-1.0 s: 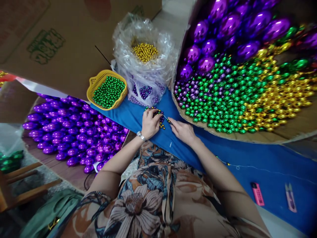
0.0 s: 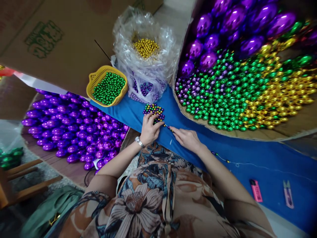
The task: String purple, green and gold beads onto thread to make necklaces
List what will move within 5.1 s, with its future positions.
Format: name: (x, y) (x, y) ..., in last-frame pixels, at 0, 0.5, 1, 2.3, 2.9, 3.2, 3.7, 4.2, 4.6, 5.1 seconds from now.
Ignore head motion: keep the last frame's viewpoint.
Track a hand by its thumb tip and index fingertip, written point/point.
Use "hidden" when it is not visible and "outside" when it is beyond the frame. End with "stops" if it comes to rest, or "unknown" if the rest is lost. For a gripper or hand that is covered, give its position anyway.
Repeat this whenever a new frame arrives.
long beading needle: (168, 127) (167, 127) (166, 127) (161, 130) (162, 129) (161, 129) (161, 130) (161, 131) (164, 129) (169, 127)
left hand: (159, 126)/(164, 123) (159, 126)/(162, 122) (152, 125)/(154, 122) (152, 128)/(154, 125) (152, 129)/(154, 125) (152, 129)/(154, 126) (152, 129)/(155, 126) (153, 130)/(156, 127) (154, 130)/(157, 125) (160, 131)/(163, 126)
right hand: (175, 134)/(170, 127) (173, 133)/(168, 126) (170, 132)/(167, 125) (165, 135)/(162, 130) (165, 134)/(163, 128) (165, 135)/(162, 129) (166, 136)/(163, 130) (165, 137)/(162, 131) (166, 135)/(165, 128) (171, 132)/(171, 125)

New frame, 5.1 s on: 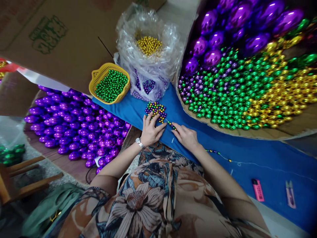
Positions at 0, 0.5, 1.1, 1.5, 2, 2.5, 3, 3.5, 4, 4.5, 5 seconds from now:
long beading needle: (171, 125) (171, 123) (171, 122) (169, 124) (170, 121) (170, 122) (170, 121) (169, 123) (168, 129) (166, 127) (164, 125)
left hand: (162, 129)/(165, 124) (163, 122)/(164, 118) (163, 120)/(164, 116) (163, 120)/(163, 115) (163, 120)/(163, 115) (163, 120)/(164, 115) (165, 120)/(166, 116) (160, 121)/(161, 118) (160, 125)/(163, 122) (161, 127)/(163, 124) (156, 125)/(157, 122)
right hand: (173, 131)/(173, 123) (172, 130)/(171, 123) (172, 129)/(172, 122) (171, 129)/(170, 123) (172, 128)/(172, 121) (172, 128)/(171, 122) (171, 127)/(171, 120) (171, 130)/(171, 123) (172, 136)/(170, 129) (168, 134)/(167, 126) (166, 131)/(165, 124)

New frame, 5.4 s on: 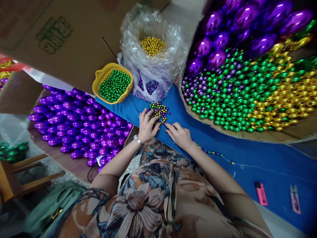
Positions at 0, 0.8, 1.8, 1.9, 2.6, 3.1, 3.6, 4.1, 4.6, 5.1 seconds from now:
long beading needle: (165, 124) (165, 124) (170, 127) (170, 127) (171, 129) (166, 129) (174, 120) (173, 118) (175, 122) (175, 124)
strand of purple, green and gold beads on thread: (212, 153) (212, 153) (212, 153) (212, 153) (212, 153) (212, 153) (212, 153) (212, 153) (212, 153) (220, 154)
right hand: (167, 131)/(166, 124) (167, 131)/(165, 124) (168, 133)/(169, 122) (169, 134)/(169, 122) (170, 135)/(172, 123) (170, 138)/(168, 128) (176, 127)/(176, 119) (174, 125)/(174, 117) (174, 130)/(176, 120) (181, 135)/(181, 123)

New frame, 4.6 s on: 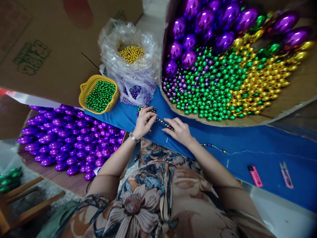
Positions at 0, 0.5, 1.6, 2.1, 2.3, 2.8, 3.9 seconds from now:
long beading needle: (163, 122) (162, 123) (183, 122) (163, 127) (162, 124) (160, 127) (154, 131)
strand of purple, green and gold beads on thread: (208, 145) (209, 145) (207, 144) (213, 140) stops
left hand: (155, 117)/(156, 116) (154, 116)/(153, 119) (166, 110)/(165, 113) (158, 122)/(157, 124) (149, 122)/(150, 121) (153, 125)/(155, 121) (144, 128)/(144, 126)
right hand: (164, 130)/(164, 119) (169, 133)/(168, 122) (205, 133)/(205, 138) (168, 133)/(165, 128) (167, 131)/(163, 126) (165, 132)/(162, 128) (159, 135)/(155, 131)

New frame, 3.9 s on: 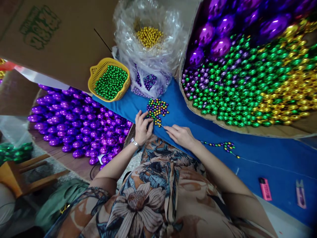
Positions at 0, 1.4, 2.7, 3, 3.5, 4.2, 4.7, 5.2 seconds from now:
left hand: (153, 123)/(153, 121) (155, 121)/(156, 116) (156, 123)/(158, 119) (157, 122)/(159, 117) (157, 122)/(158, 117) (156, 121)/(157, 117) (157, 123)/(157, 117) (152, 122)/(152, 118)
right hand: (168, 132)/(164, 127) (168, 129)/(165, 124) (165, 127)/(161, 121) (169, 130)/(166, 124) (169, 129)/(166, 123) (168, 129)/(165, 123) (166, 129)/(164, 123) (164, 130)/(161, 124)

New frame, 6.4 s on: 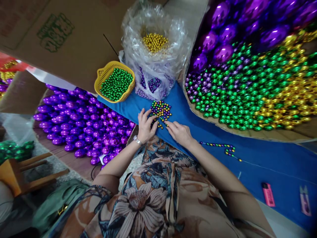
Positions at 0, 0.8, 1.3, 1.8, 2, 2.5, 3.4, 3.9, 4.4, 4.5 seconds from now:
long beading needle: (165, 123) (171, 125) (171, 123) (171, 124) (171, 125) (172, 124) (173, 125) (168, 125) stops
left hand: (158, 122)/(157, 117) (163, 122)/(165, 117) (164, 122)/(165, 117) (164, 123)/(167, 119) (162, 126)/(163, 118) (164, 120)/(162, 112) (161, 121)/(160, 116) (161, 123)/(162, 119) stops
right hand: (168, 128)/(165, 122) (173, 131)/(171, 125) (174, 129)/(172, 124) (171, 130)/(171, 123) (171, 130)/(171, 123) (173, 131)/(172, 124) (174, 132)/(173, 125) (171, 134)/(169, 126) stops

